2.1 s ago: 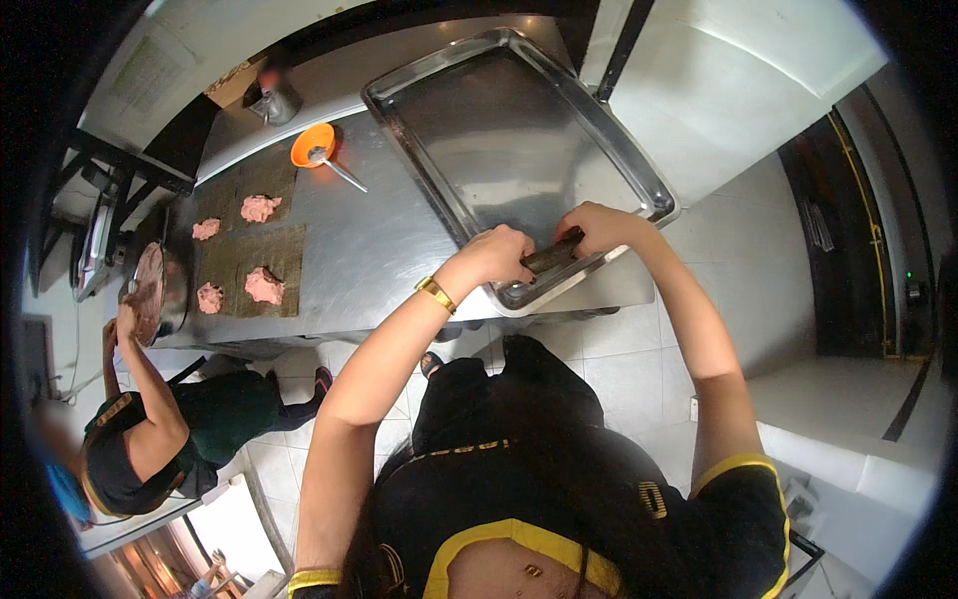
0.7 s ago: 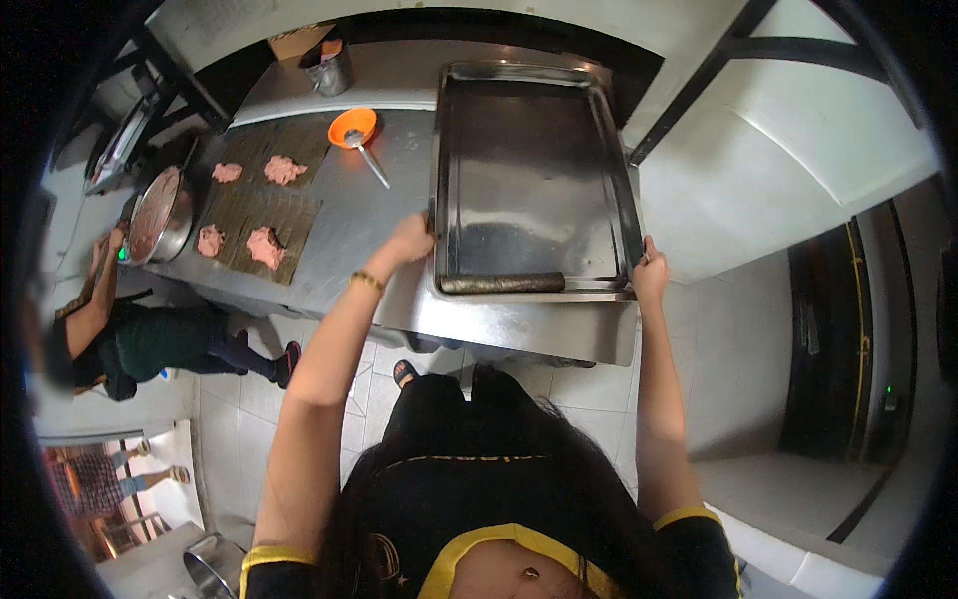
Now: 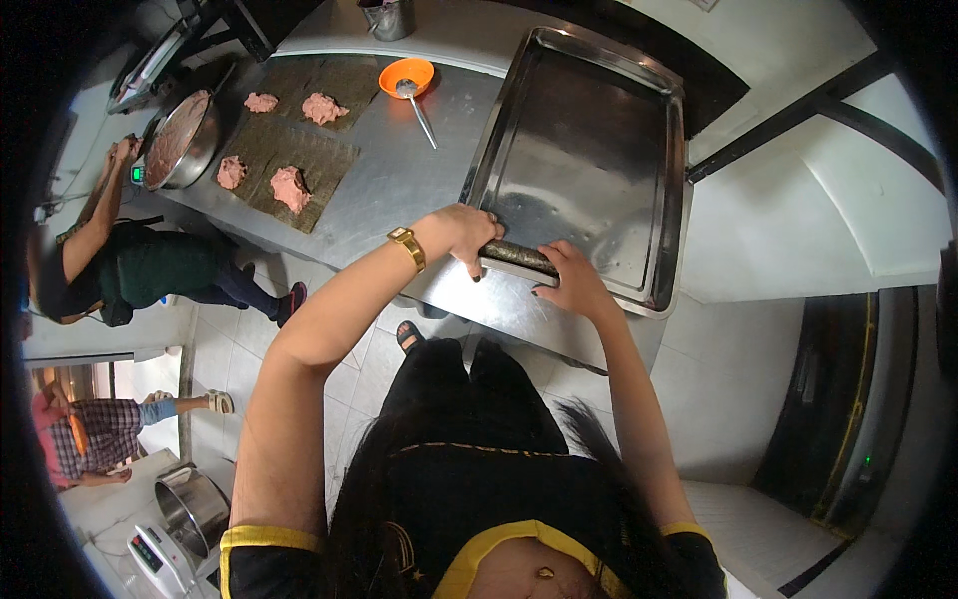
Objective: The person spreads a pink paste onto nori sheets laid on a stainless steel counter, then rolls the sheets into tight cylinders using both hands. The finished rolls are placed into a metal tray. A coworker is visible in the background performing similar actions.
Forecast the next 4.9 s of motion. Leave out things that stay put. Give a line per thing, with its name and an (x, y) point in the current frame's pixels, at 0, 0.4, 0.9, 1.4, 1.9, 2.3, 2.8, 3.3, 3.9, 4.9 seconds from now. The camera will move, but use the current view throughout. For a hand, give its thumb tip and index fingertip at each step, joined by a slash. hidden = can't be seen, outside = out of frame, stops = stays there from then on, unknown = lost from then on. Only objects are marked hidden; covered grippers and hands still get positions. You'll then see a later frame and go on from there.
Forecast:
rolled nori cylinder: (509, 253) (512, 256) (517, 260) (535, 264) (532, 262) (538, 266) (519, 260) (517, 257) (527, 259) (532, 263)
left hand: (470, 278)/(493, 240) (486, 263)/(499, 239) (463, 247)/(491, 241) (476, 253)/(495, 233) (504, 269)/(518, 250) (483, 252)/(508, 242) (468, 242)/(485, 239) (482, 278)/(487, 249) (466, 275)/(474, 248) (298, 275)/(305, 255)
right hand: (538, 293)/(540, 249) (535, 293)/(537, 250) (542, 299)/(540, 255) (590, 298)/(594, 259) (556, 273)/(552, 253) (583, 269)/(580, 260) (526, 294)/(525, 250) (529, 290)/(529, 250) (560, 297)/(563, 258) (501, 288)/(512, 240)

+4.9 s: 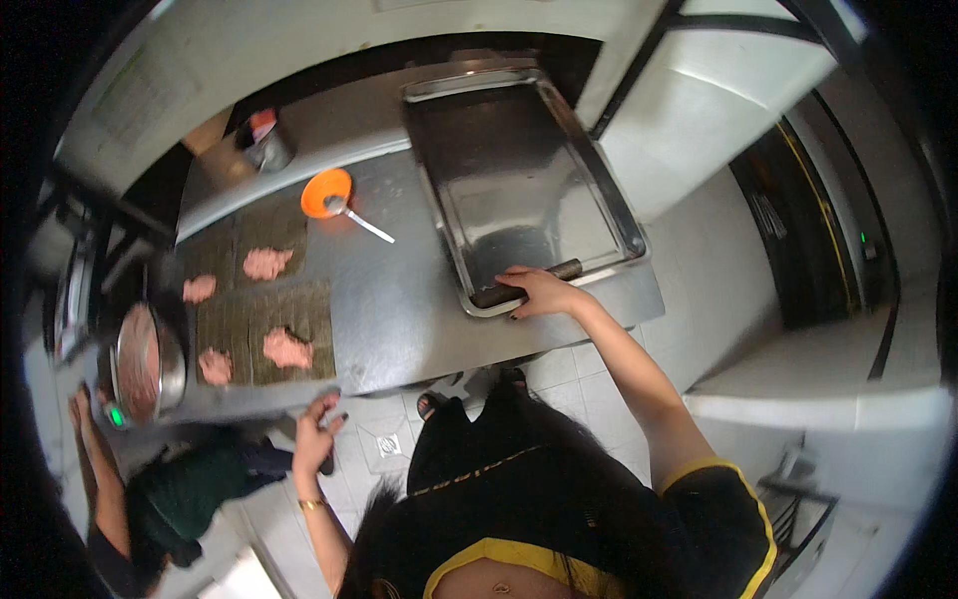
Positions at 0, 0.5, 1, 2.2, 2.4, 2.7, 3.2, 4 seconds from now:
rolled nori cylinder: (527, 285) (522, 284) (513, 288) (546, 279) stops
metal spoon: (359, 220) (359, 220) (359, 220) (368, 205) (367, 204) (366, 249) (420, 263) (415, 312)
nori sheet with pink paste: (289, 335) (289, 335) (289, 335) (306, 327) (303, 329) (301, 334) (398, 304) (399, 296)
left hand: (343, 417)/(337, 396) (472, 299)/(481, 280) (471, 299)/(476, 290) (308, 366)/(313, 370) (305, 358)/(310, 365) (304, 362)/(304, 363) (374, 321)/(380, 314) (471, 305)/(458, 278)
right hand: (518, 319)/(499, 277) (561, 296)/(549, 251) (550, 304)/(534, 271) (385, 218)/(391, 187) (386, 215)/(383, 211) (389, 263)/(379, 260) (440, 284)/(429, 274) (423, 342)/(426, 313)

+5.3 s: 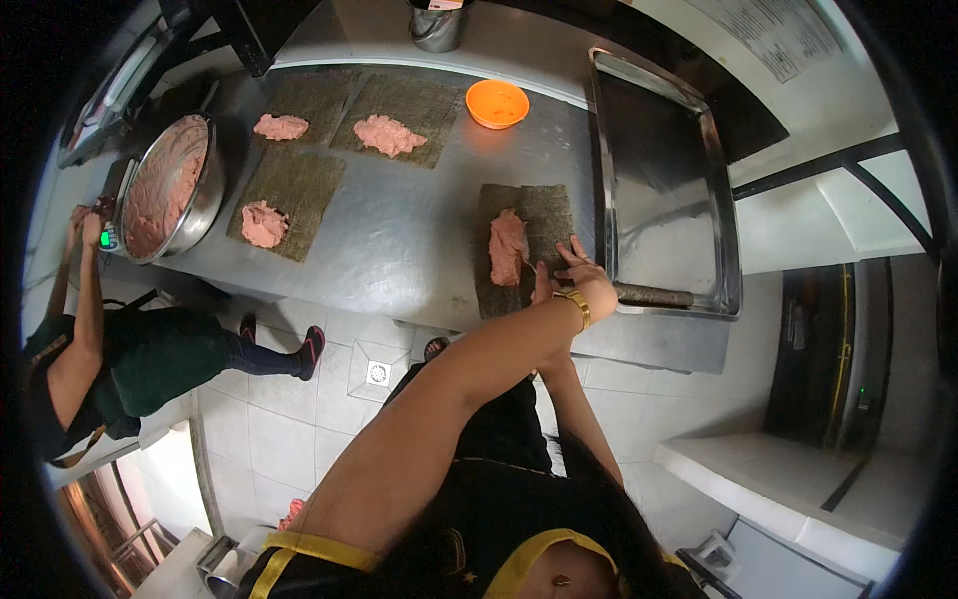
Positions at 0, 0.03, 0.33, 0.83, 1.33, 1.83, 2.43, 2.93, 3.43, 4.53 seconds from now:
metal spoon: (528, 264) (531, 263) (521, 259) (520, 256) (525, 279) (527, 303) (570, 265) (545, 192) (527, 226) (509, 191)
left hand: (577, 305)/(575, 258) (575, 303)/(573, 257) (582, 295)/(582, 254) (580, 293)/(584, 258) (585, 296)/(588, 258) (586, 290)/(582, 250) (548, 279)/(548, 260) (591, 275)/(565, 232) stops
right hand: (509, 311)/(543, 268) (513, 312)/(548, 269) (500, 311)/(531, 261) (498, 308)/(528, 258) (527, 319)/(535, 276) (549, 340)/(540, 314) (585, 304)/(580, 275) (564, 216)/(551, 201) (560, 238)/(532, 219) (538, 191)/(515, 185)

